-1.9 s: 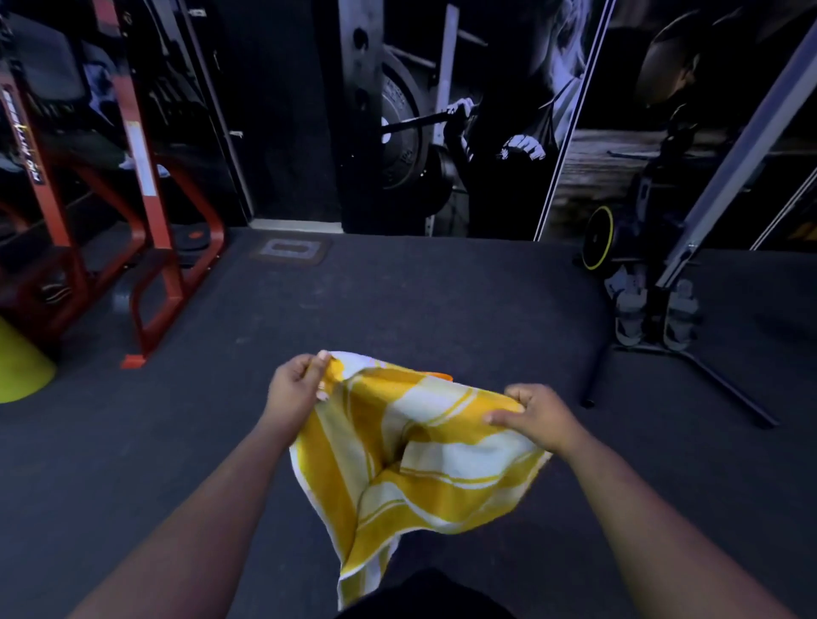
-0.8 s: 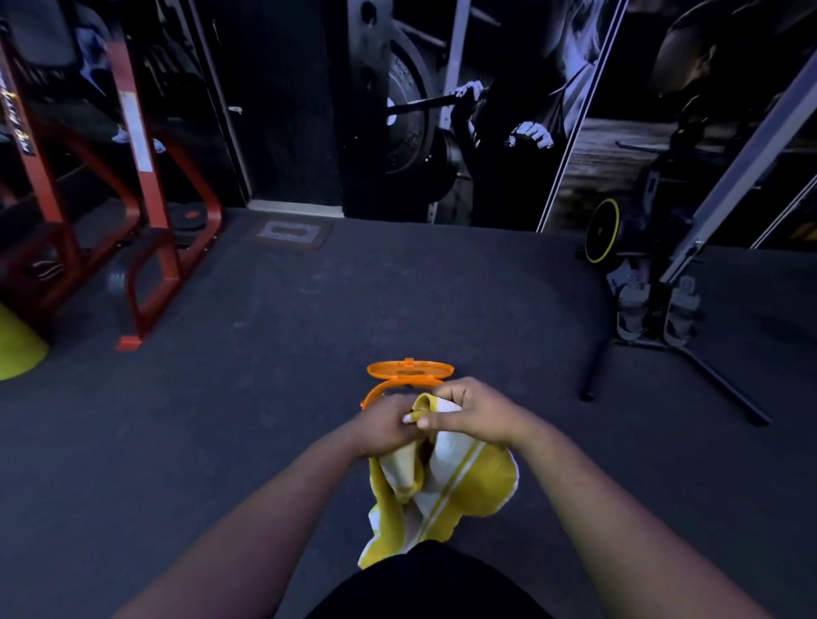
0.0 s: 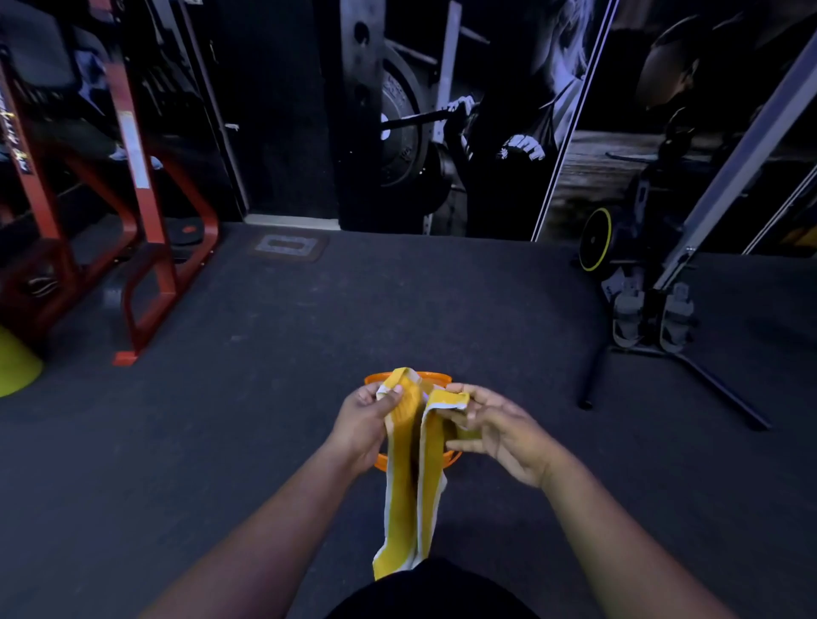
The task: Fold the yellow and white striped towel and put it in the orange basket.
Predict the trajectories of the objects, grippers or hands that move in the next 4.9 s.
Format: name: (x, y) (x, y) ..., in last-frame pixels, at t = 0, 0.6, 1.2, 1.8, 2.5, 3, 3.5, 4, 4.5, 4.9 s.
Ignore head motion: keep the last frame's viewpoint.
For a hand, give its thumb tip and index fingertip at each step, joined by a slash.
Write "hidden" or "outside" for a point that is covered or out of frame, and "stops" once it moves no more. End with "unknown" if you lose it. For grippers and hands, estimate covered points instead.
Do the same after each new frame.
yellow and white striped towel: (411, 466) (417, 484) (412, 475) (431, 434) (417, 372) (445, 473) (427, 417) (435, 449) (421, 428) (425, 409)
left hand: (403, 393)/(409, 392) (411, 385)/(427, 403) (395, 387)/(404, 388) (372, 303)/(370, 309) (389, 367)/(402, 372) (400, 426)/(405, 423) (348, 324)/(375, 345) (346, 355)/(340, 375) (350, 331)/(334, 339) (352, 357)/(348, 333)
right hand: (463, 416)/(444, 396) (422, 404)/(427, 399) (442, 440)/(467, 435) (525, 319)/(542, 316) (451, 352)/(452, 342) (490, 344)/(499, 371) (492, 393)/(484, 387) (495, 371)/(492, 373) (515, 352)/(525, 352) (520, 373)/(517, 346)

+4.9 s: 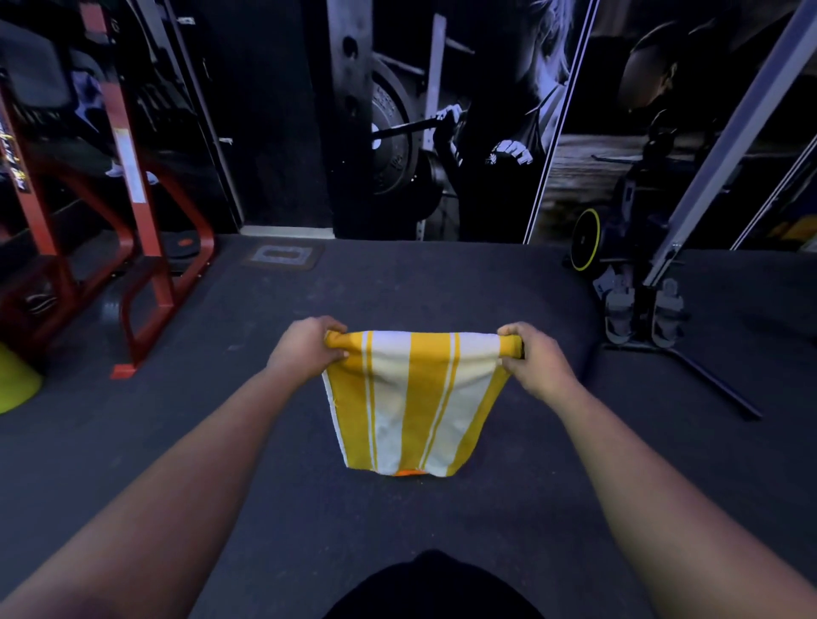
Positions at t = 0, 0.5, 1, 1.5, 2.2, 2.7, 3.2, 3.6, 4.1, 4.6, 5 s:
yellow and white striped towel: (415, 400) (422, 344) (414, 374) (417, 409) (437, 367) (458, 417) (431, 419) (414, 393) (410, 422) stops
left hand: (344, 353)/(340, 330) (340, 219)/(336, 219) (356, 321)/(360, 331) (359, 363)/(327, 332) (352, 289)/(355, 293) (377, 366)/(370, 377) (383, 398)/(370, 395) (379, 383)/(371, 386) (381, 416)/(368, 408) (409, 435)/(399, 415) (408, 439)/(398, 418)
right hand: (505, 362)/(501, 336) (482, 342)/(493, 316) (503, 352)/(496, 352) (490, 377)/(496, 348) (504, 361)/(502, 347) (520, 379)/(528, 377) (479, 400)/(493, 383) (452, 392)/(466, 380) (441, 414)/(445, 403) (412, 432)/(421, 414) (411, 434)/(421, 416)

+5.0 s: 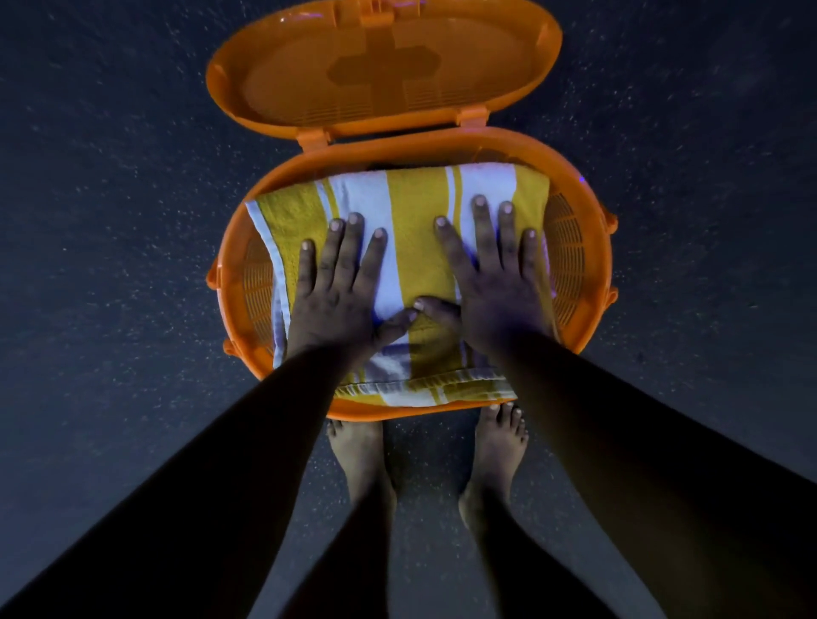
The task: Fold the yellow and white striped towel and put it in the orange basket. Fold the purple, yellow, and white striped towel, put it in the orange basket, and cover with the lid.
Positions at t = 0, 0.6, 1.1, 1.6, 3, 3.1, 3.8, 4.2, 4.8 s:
yellow and white striped towel: (406, 281) (431, 294) stops
left hand: (410, 308)/(369, 234) (442, 415)/(384, 281) unknown
right hand: (419, 298)/(451, 222) (486, 390)/(537, 290) unknown

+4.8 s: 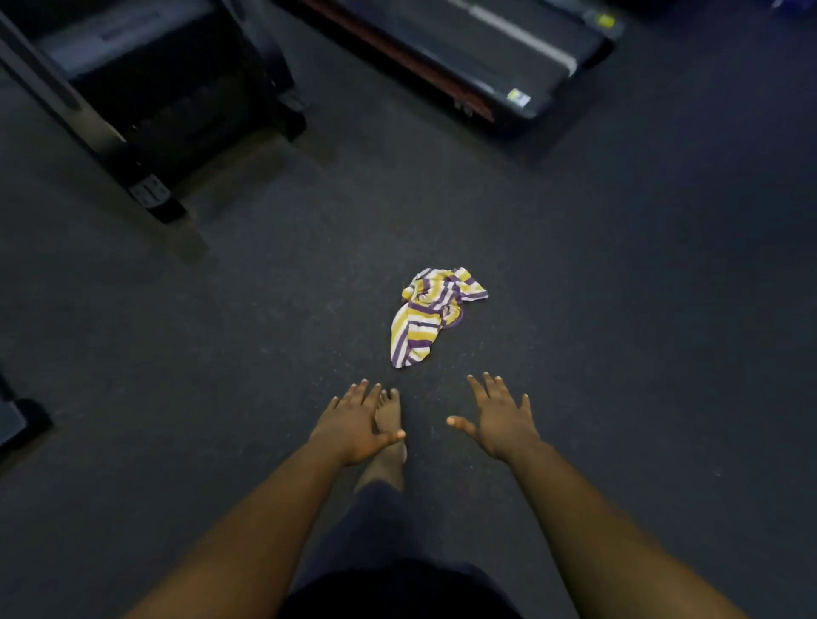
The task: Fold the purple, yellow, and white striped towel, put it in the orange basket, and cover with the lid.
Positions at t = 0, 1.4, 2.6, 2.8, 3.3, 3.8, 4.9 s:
purple, yellow and white striped towel: (430, 309) (422, 292) outside outside hidden hidden hidden
left hand: (403, 423)/(377, 374) (390, 358)/(366, 347) outside outside unknown
right hand: (447, 410)/(471, 370) (420, 332)/(424, 331) outside outside unknown

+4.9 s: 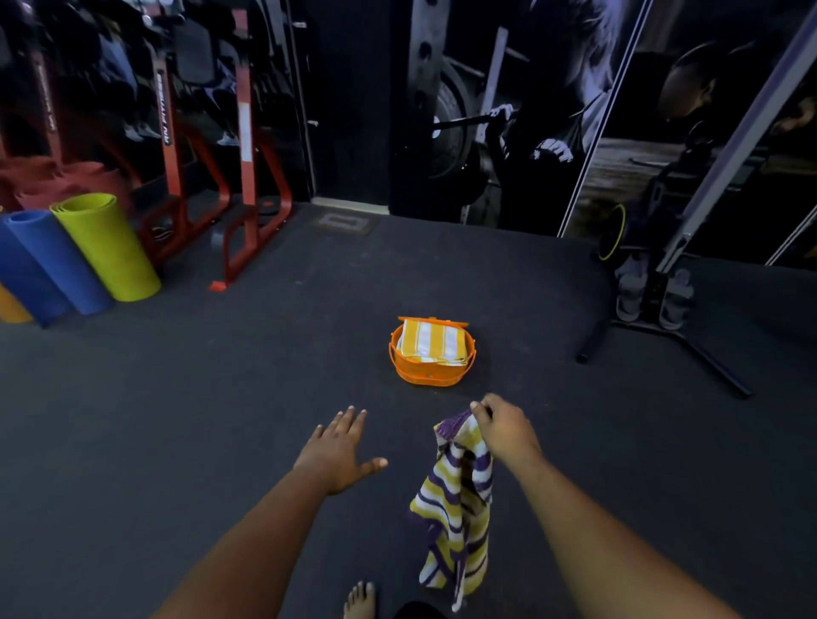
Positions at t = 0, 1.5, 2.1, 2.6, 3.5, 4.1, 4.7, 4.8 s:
purple, yellow and white striped towel: (457, 504) (435, 276) (415, 265) (414, 268) (436, 268) (409, 259) (418, 228) (426, 217)
left hand: (386, 455)/(360, 404) (408, 237)/(412, 237) (360, 216)/(352, 220) (411, 233)/(411, 242) (432, 236)/(429, 240) (385, 207)/(383, 213) (418, 179)/(416, 179) (429, 169)/(429, 159)
right hand: (473, 401)/(483, 421) (470, 239)/(480, 245) (494, 265)/(501, 264) (448, 251)/(444, 234) (438, 233)/(449, 230) (453, 267)/(467, 269) (464, 199)/(482, 181) (443, 215)/(460, 198)

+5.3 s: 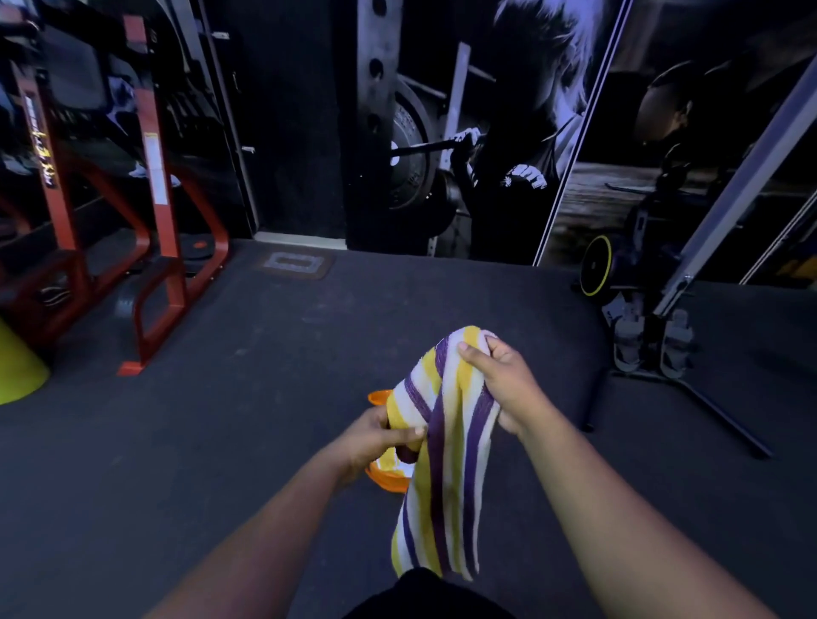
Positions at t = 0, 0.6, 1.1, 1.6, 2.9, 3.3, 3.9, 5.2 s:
purple, yellow and white striped towel: (444, 440) (456, 415) (419, 427) (427, 454) (436, 406) (435, 422) (432, 347) (410, 448)
left hand: (420, 426)/(422, 416) (418, 405)/(426, 400) (409, 404)/(411, 396) (393, 390)/(396, 385) (386, 342)/(359, 312) (381, 361)/(374, 319) (377, 237)/(371, 231) (361, 422)/(369, 415)
right hand: (459, 347)/(457, 347) (530, 319)/(515, 310) (508, 376)/(510, 354) (494, 373)/(493, 373) (515, 355)/(521, 346) (515, 373)/(518, 345) (481, 374)/(491, 342) (457, 445)/(461, 434)

